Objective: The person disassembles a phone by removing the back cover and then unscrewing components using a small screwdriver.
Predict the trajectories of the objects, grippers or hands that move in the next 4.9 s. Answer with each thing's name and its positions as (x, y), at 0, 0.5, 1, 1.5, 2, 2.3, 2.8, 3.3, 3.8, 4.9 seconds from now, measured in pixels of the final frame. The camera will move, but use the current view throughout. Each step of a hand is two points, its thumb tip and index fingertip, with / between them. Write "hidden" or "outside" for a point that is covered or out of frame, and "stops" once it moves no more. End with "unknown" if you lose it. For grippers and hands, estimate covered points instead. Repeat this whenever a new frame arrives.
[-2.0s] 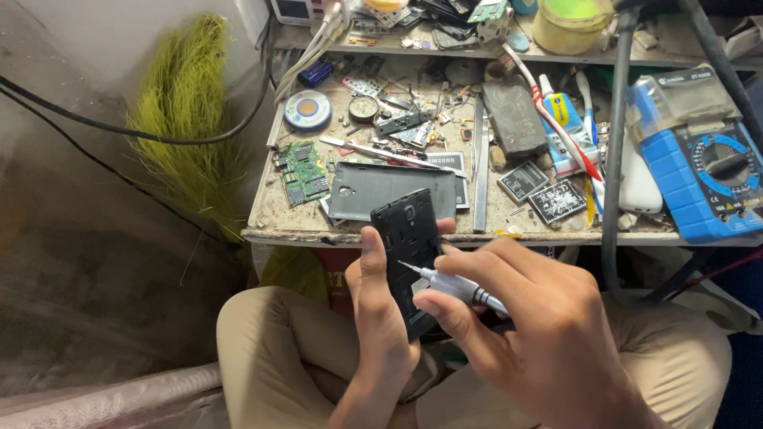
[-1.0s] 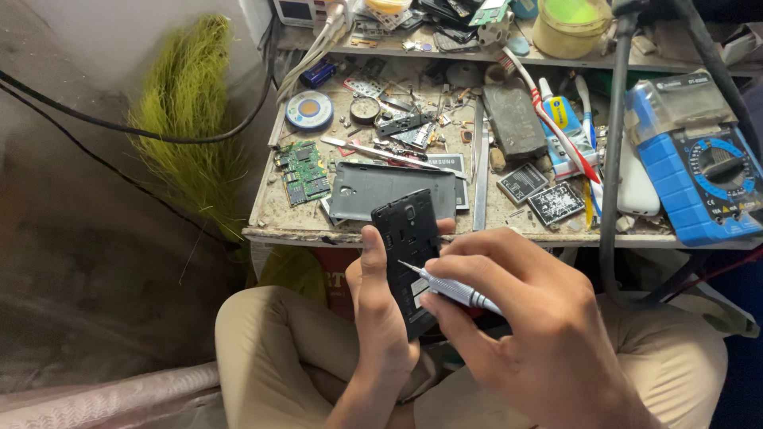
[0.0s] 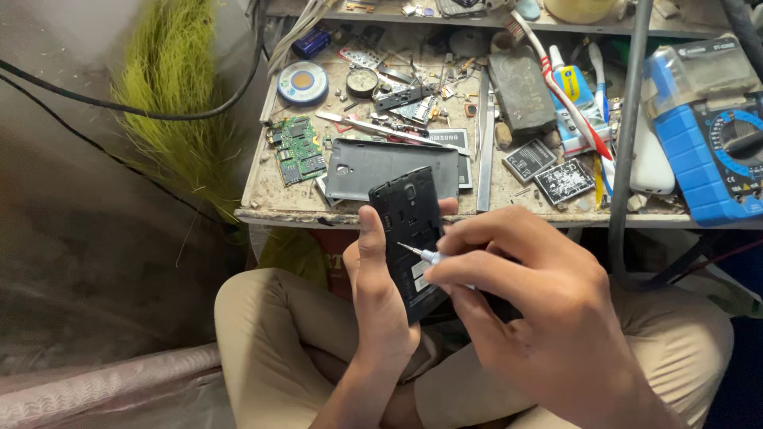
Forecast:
right hand: (448, 284)/(440, 265) (441, 285)/(439, 265) (441, 269)/(449, 250) (437, 288)/(440, 256) (440, 288)/(437, 263) (436, 287)/(448, 241) (437, 281)/(438, 236) (441, 268)/(449, 245) (429, 276)/(449, 221) (443, 285)/(432, 253)

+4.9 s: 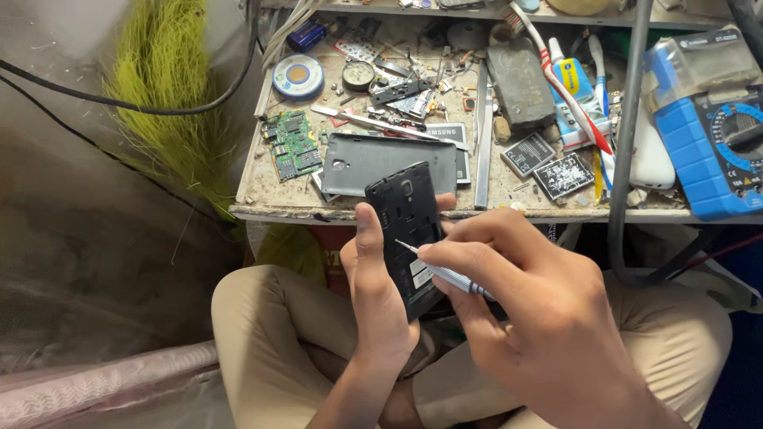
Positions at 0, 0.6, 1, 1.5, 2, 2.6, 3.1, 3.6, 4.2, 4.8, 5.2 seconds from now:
right hand: (441, 280)/(429, 247) (432, 283)/(431, 254) (426, 277)/(438, 232) (434, 277)/(429, 240) (432, 274)/(440, 238) (421, 279)/(442, 223) (437, 282)/(436, 228) (422, 284)/(445, 226) (439, 273)/(426, 241) (434, 277)/(429, 245) (433, 284)/(438, 249)

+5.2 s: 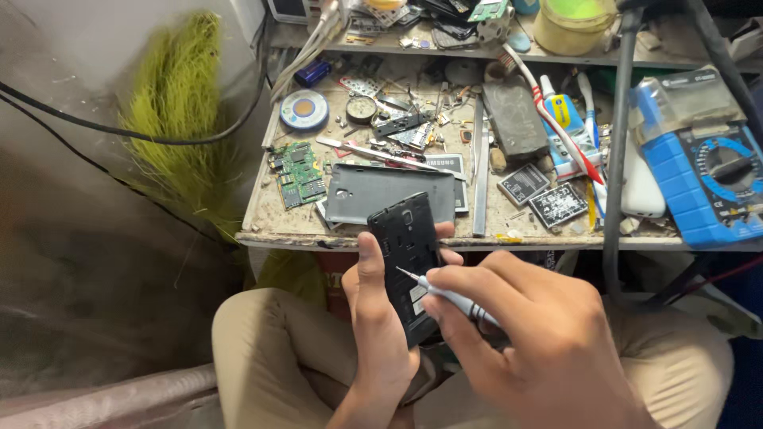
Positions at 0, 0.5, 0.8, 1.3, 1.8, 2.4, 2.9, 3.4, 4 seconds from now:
right hand: (433, 306)/(439, 273) (436, 298)/(446, 270) (452, 312)/(431, 278) (429, 305)/(432, 276) (426, 308)/(444, 258) (431, 300)/(442, 261) (444, 309)/(434, 284) (438, 304)/(440, 280) (439, 304)/(448, 282)

